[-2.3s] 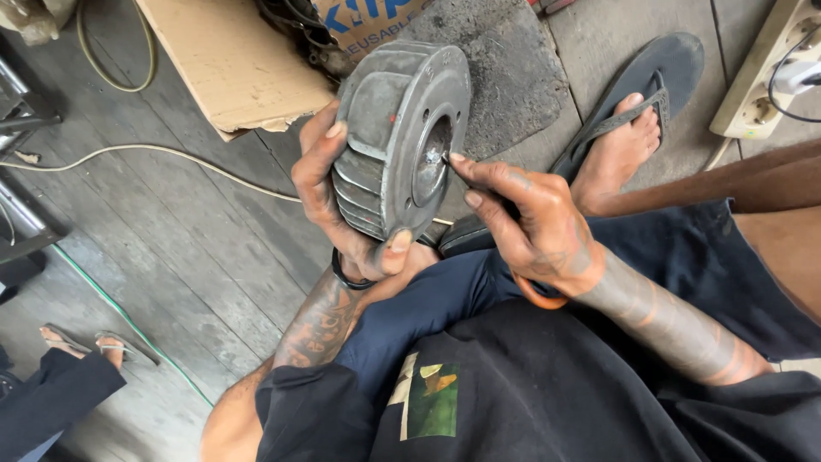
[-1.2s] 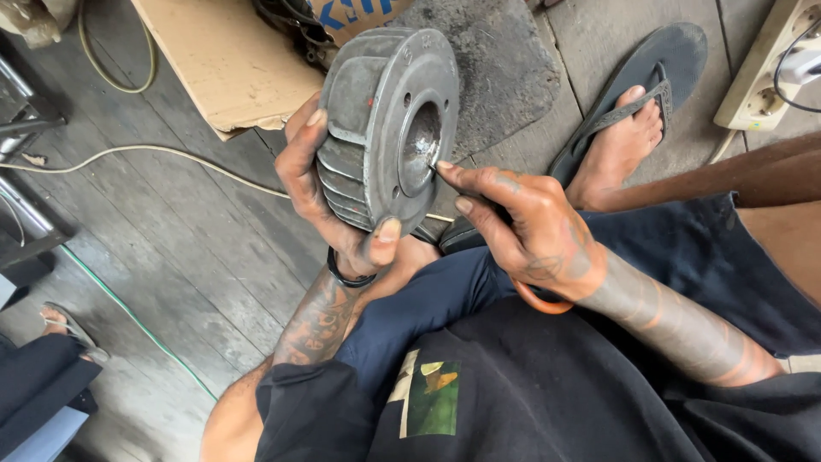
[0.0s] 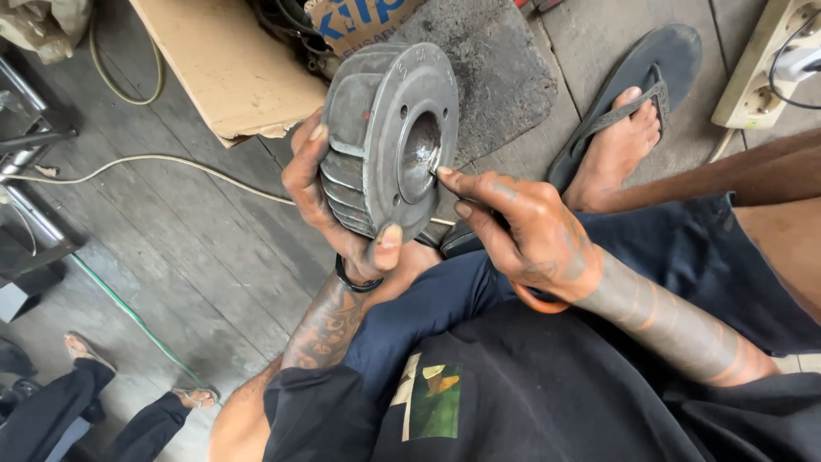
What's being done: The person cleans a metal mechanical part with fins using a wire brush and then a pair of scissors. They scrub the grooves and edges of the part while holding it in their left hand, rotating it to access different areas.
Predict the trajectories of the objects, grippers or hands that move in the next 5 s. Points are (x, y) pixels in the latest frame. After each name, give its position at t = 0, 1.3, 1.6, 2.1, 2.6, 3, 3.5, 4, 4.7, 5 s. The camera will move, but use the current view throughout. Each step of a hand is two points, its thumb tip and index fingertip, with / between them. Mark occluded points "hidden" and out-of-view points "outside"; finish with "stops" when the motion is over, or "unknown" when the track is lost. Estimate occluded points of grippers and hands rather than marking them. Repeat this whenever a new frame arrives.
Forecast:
left hand: (397, 231)/(328, 134) (410, 228)/(340, 129) (412, 232)/(345, 134) (414, 229)/(346, 127) (410, 223)/(339, 123) (407, 236)/(334, 139) (400, 235)/(327, 154) (412, 234)/(338, 153) (420, 240)/(342, 154) (444, 223)/(362, 119)
right hand: (466, 213)/(450, 183) (474, 206)/(453, 173) (475, 196)/(459, 172) (475, 188)/(466, 170) (468, 212)/(450, 182) (467, 205)/(451, 175) (466, 224)/(448, 193) (478, 205)/(458, 176) (479, 205)/(456, 179) (477, 190)/(460, 164)

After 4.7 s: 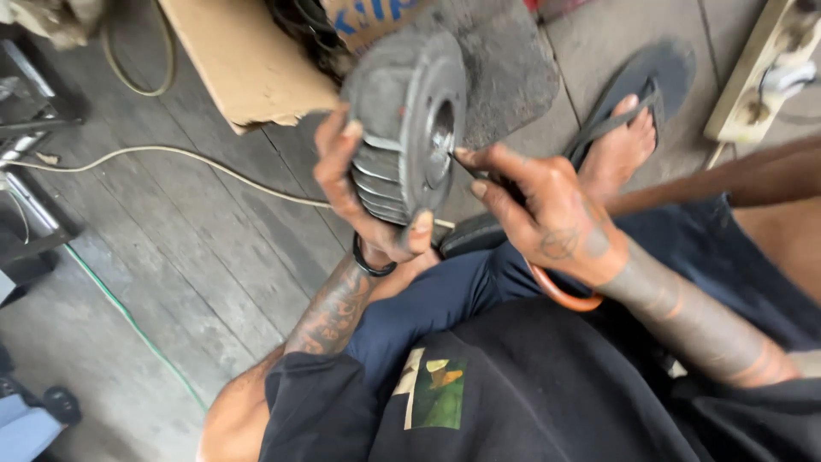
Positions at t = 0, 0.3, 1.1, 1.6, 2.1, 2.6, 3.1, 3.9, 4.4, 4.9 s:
grey finned metal cylinder head: (405, 127) (405, 124) (403, 131) (412, 126) (434, 96) (439, 65) (449, 65) (445, 45) stops
orange-handled scissors: (521, 208) (512, 224) (496, 217) (531, 202) (529, 183) (527, 157) (546, 142) (545, 135) (539, 137) (537, 131)
left hand: (428, 217)/(359, 126) (454, 198)/(382, 91) (448, 121)/(394, 35) (395, 145)/(373, 26) (423, 140)/(381, 6) (436, 113)/outside (451, 122)/outside (451, 117)/outside (447, 111)/outside (448, 119)/outside
right hand: (485, 189)/(464, 162) (483, 176)/(468, 149) (460, 180)/(449, 149) (505, 171)/(493, 126) (503, 160)/(500, 124) (492, 138)/(484, 99) (500, 129)/(497, 106) (492, 133)/(495, 122) (487, 131)/(492, 121) (494, 122)/(502, 115)

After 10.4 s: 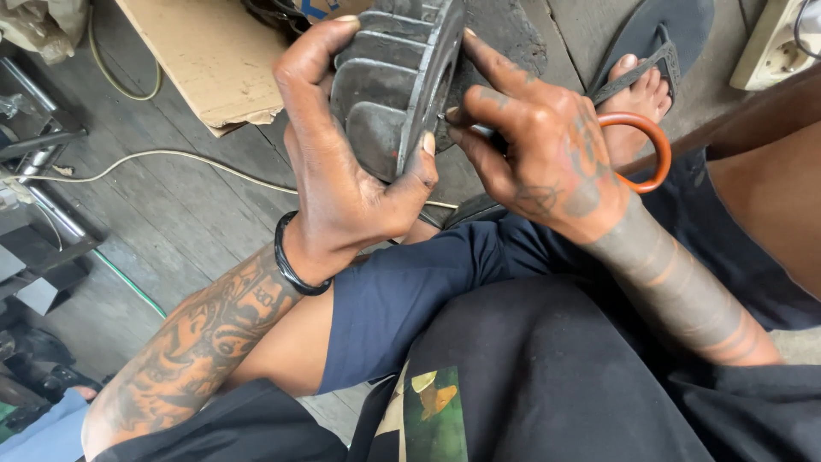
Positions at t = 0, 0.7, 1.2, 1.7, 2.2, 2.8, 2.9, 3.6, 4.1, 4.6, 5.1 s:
grey finned metal cylinder head: (398, 82) (400, 81) (402, 84) (392, 90) (381, 97) (353, 130) (359, 126) (368, 98) (381, 94) stops
orange-handled scissors: (534, 139) (534, 133) (538, 134) (523, 131) (555, 141) (510, 168) (514, 166) (508, 159) (513, 157) (524, 141) (525, 152)
left hand: (425, 142)/(340, 28) (426, 141)/(346, 23) (431, 144)/(349, 24) (408, 129)/(321, 16) (375, 112)/outside (379, 120)/(311, 26) (393, 137)/(311, 13) (400, 192)/(300, 19) (408, 184)/(321, 22) (413, 188)/(326, 28) (417, 184)/(324, 27)
right hand: (470, 138)/(475, 126) (469, 127)/(477, 116) (472, 132)/(478, 119) (466, 118)/(480, 111) (511, 118)/(514, 97) (465, 161)/(458, 138) (467, 155)/(464, 137) (466, 145)/(454, 122) (458, 141)/(447, 125) (466, 121)/(462, 106) (464, 130)/(458, 119)

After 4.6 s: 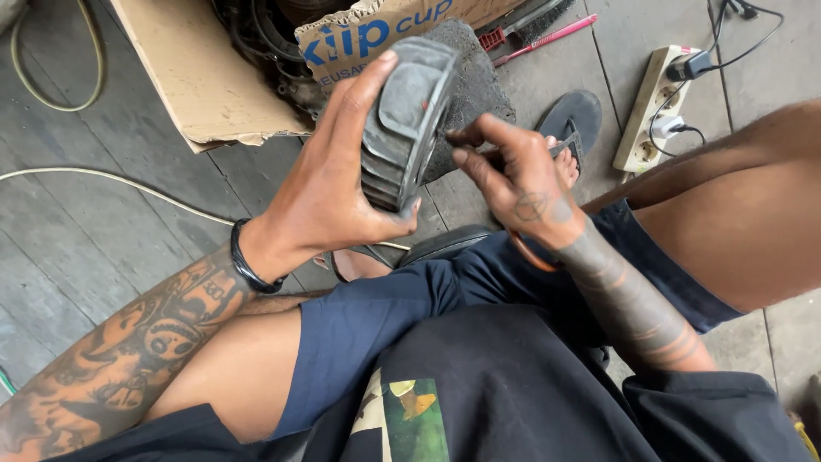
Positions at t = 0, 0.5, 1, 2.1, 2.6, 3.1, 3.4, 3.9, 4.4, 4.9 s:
orange-handled scissors: (502, 180) (501, 189) (499, 187) (488, 193) (490, 191) (489, 195) (488, 195) (489, 191) (491, 184) (489, 176)
left hand: (412, 205)/(390, 60) (416, 202)/(386, 59) (420, 208)/(394, 66) (426, 207)/(387, 63) stops

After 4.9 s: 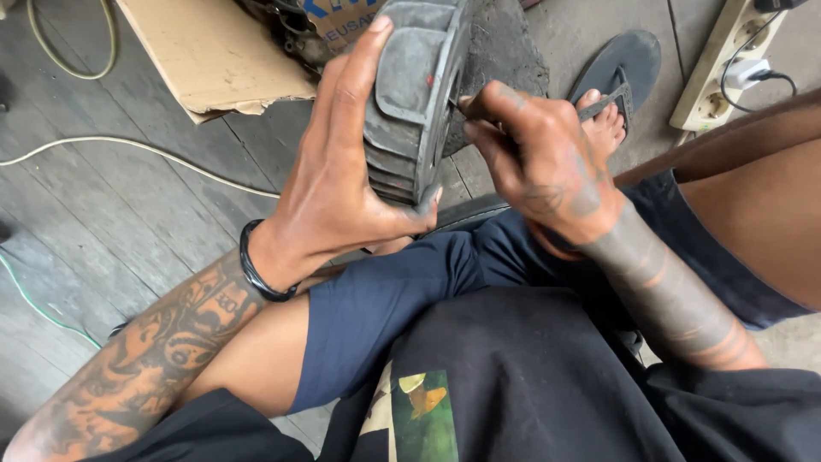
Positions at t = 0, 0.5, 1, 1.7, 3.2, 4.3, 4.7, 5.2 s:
grey finned metal cylinder head: (414, 96) (416, 96) (419, 92) (422, 87) (411, 75) (425, 63) (425, 66) (419, 61)
orange-handled scissors: (511, 159) (508, 162) (509, 168) (559, 156) (497, 164) (486, 181) (482, 173) (476, 175)
left hand: (438, 195)/(384, 33) (437, 190)/(383, 25) (432, 194)/(384, 32) (415, 182)/(366, 13) (421, 126)/outside (441, 135)/outside (442, 132)/outside (440, 119)/outside
right hand: (480, 132)/(475, 124) (475, 133)/(472, 125) (467, 136)/(470, 125) (518, 125)/(519, 110) (467, 145)/(467, 124) (449, 154)/(449, 144) (455, 144)/(462, 135) (450, 148)/(453, 140)

